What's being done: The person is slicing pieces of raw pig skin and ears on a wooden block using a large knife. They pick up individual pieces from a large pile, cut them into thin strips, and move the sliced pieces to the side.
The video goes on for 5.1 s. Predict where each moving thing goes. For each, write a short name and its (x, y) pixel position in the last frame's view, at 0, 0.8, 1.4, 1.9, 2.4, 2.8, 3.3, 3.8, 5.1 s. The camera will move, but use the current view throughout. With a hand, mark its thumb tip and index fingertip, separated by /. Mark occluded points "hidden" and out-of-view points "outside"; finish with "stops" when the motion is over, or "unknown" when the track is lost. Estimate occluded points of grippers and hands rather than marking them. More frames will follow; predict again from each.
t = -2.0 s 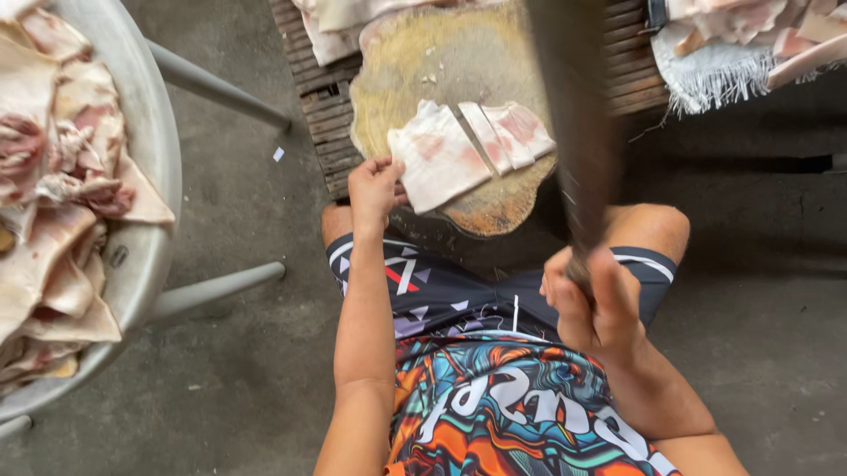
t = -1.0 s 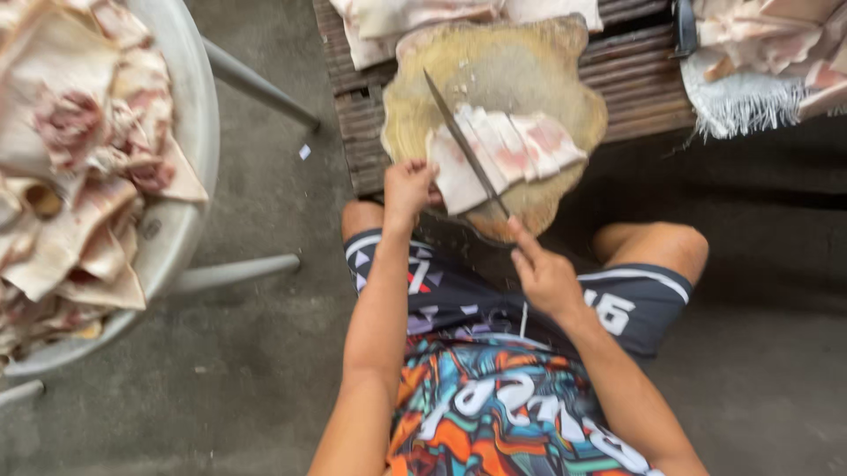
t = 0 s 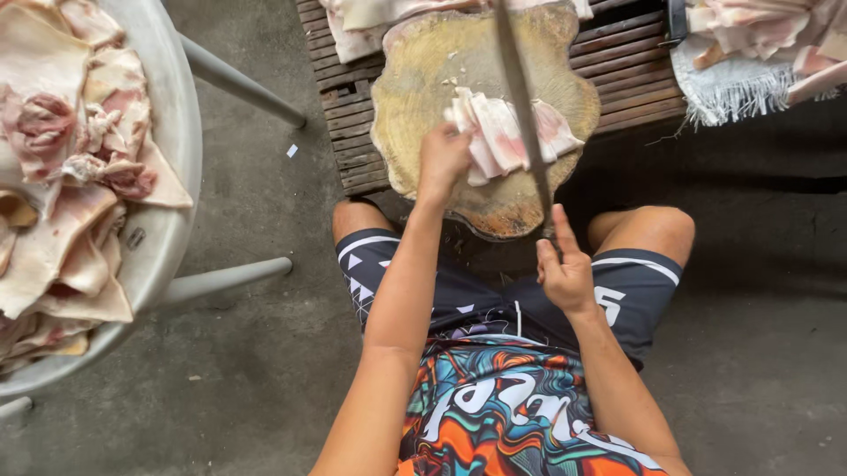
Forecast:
large knife: (524, 112) (629, 91) (520, 118) outside (651, 0) outside outside outside (687, 14)
pale pig skin piece with pink patch: (510, 135) (511, 129) (463, 107) hidden hidden hidden hidden hidden hidden
left hand: (470, 134)/(469, 127) (510, 164)/(544, 145) (472, 101)/(462, 91) outside (496, 22)/(490, 21) outside outside outside outside
right hand: (538, 245)/(554, 205) (589, 224)/(623, 188) (555, 236)/(565, 196) outside (702, 118)/(710, 78) (650, 80)/(669, 48) (680, 46)/(707, 2) outside (648, 153)/(681, 117)

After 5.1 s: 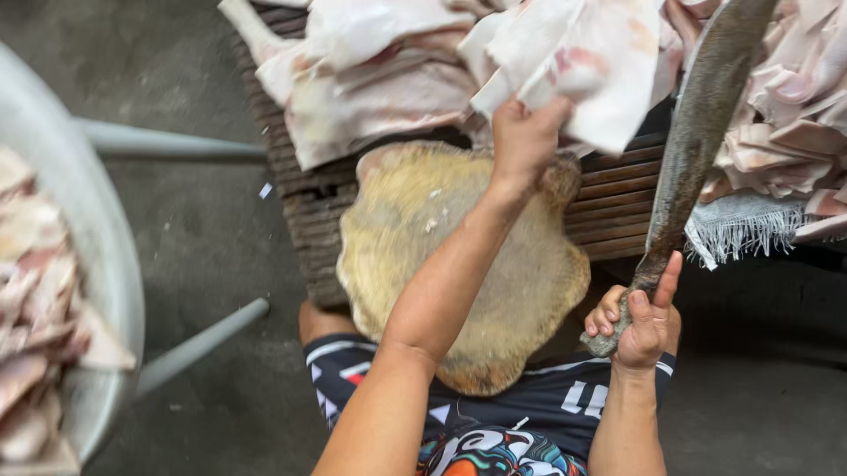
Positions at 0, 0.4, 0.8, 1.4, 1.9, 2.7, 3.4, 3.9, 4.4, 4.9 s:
large knife: (695, 145) (570, 225) (525, 246) (536, 263) (530, 252) (513, 233) (479, 211) (485, 267) (551, 363) (477, 248)
long tapered pig skin piece: (602, 73) (428, 261) (426, 253) (419, 274) (477, 256) (475, 292) (444, 257) (430, 260) (421, 264) (430, 254)
left hand: (564, 101)/(567, 85) (383, 288)/(378, 260) (384, 266)/(387, 249) (408, 292)/(397, 263) (434, 244)/(399, 181) (404, 311)/(402, 288) (368, 260)/(362, 252) (358, 285)/(352, 270) (354, 293)/(347, 282) (366, 287)/(356, 270)
right hand: (637, 294)/(676, 255) (569, 364)/(595, 320) (535, 349)/(553, 307) (526, 349)/(542, 306) (520, 348)/(538, 307) (524, 350)/(536, 306) (464, 343)/(493, 295) (512, 389)/(525, 360) (551, 469)/outside (519, 354)/(524, 316)

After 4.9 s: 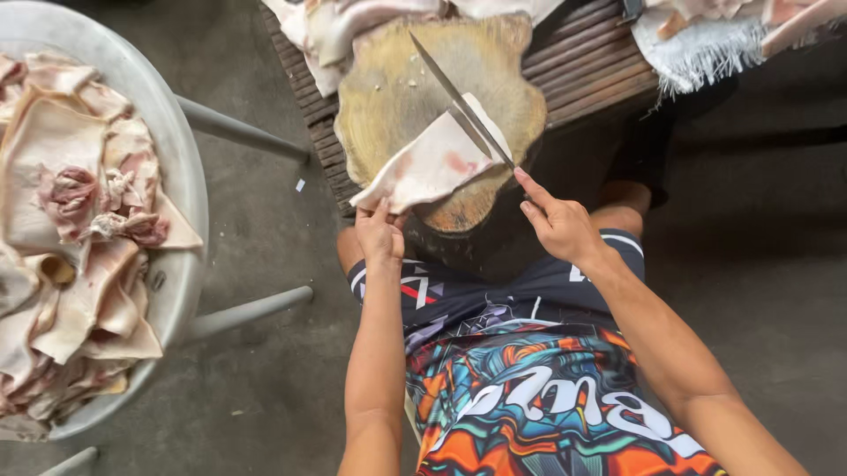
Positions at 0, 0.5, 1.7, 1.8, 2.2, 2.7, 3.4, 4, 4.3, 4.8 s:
large knife: (466, 108) (447, 126) (443, 130) (439, 95) (446, 139) (437, 119) (445, 145) (462, 141) (477, 137) (450, 147)
long tapered pig skin piece: (437, 159) (438, 156) (442, 142) (446, 143) (443, 149) (454, 141) (456, 142) (463, 140) (464, 153) (473, 138)
left hand: (386, 198)/(375, 185) (385, 188)/(376, 176) (394, 169)/(384, 155) (393, 173)/(385, 158) (390, 175)/(383, 162) (405, 164)/(401, 159) (399, 176)/(396, 168) (416, 166)/(413, 161) (418, 179)/(420, 180) (427, 167)/(430, 170)
right hand: (526, 206)/(522, 168) (498, 225)/(491, 185) (499, 221)/(490, 182) (514, 219)/(507, 174) (505, 236)/(498, 198) (504, 233)/(499, 195) (499, 238)/(490, 198) (515, 234)/(512, 193) (529, 268)/(541, 229) (506, 229)/(505, 191)

